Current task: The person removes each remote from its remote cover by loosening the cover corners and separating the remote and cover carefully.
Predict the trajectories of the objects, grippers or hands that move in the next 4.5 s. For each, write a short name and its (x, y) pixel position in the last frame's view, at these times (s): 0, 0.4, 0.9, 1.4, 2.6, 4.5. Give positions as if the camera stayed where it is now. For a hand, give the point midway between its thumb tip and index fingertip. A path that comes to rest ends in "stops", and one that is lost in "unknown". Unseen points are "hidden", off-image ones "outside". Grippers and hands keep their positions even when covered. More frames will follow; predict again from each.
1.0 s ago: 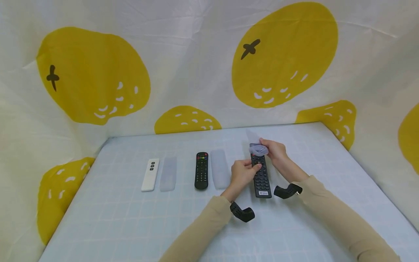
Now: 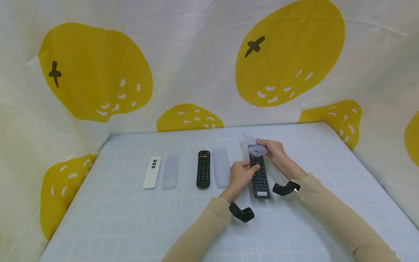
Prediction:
long black remote control: (259, 173) (260, 174) (260, 171) (259, 176) (263, 169) (270, 184)
long translucent silicone remote cover: (255, 146) (259, 148) (261, 142) (258, 145) (261, 138) (269, 129)
left hand: (256, 165) (258, 166) (259, 163) (257, 168) (261, 161) (269, 177)
right hand: (258, 140) (253, 142) (254, 138) (253, 142) (264, 137) (270, 125)

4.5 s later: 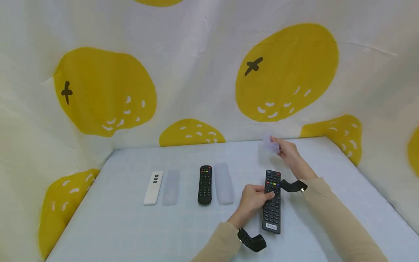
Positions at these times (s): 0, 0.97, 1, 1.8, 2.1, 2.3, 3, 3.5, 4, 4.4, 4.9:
long black remote control: (272, 201) (261, 184) stops
long translucent silicone remote cover: (270, 144) (270, 150) (270, 151) (273, 156) (273, 157) (271, 159) (270, 161) (266, 157) (263, 155) stops
left hand: (271, 193) (259, 180) (259, 180) (254, 180) (252, 169) (255, 157) (264, 156) (262, 152) (258, 150) (256, 147) (253, 147)
right hand: (271, 140) (271, 148) (271, 148) (273, 153) (272, 154) (273, 156) (270, 158) (272, 156) (270, 160) stops

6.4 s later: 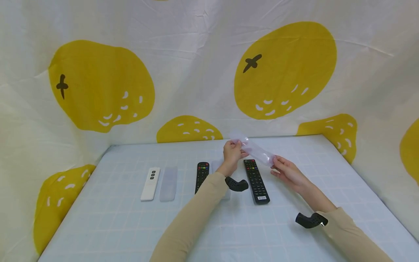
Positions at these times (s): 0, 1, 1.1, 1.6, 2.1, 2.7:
long translucent silicone remote cover: (254, 151) (257, 151) (258, 151) (265, 162) (270, 168) (276, 173)
left hand: (241, 142) (245, 143) (246, 143) (254, 148) (260, 153) (259, 157)
right hand: (272, 160) (276, 160) (275, 161) (273, 164) (275, 165) (280, 169)

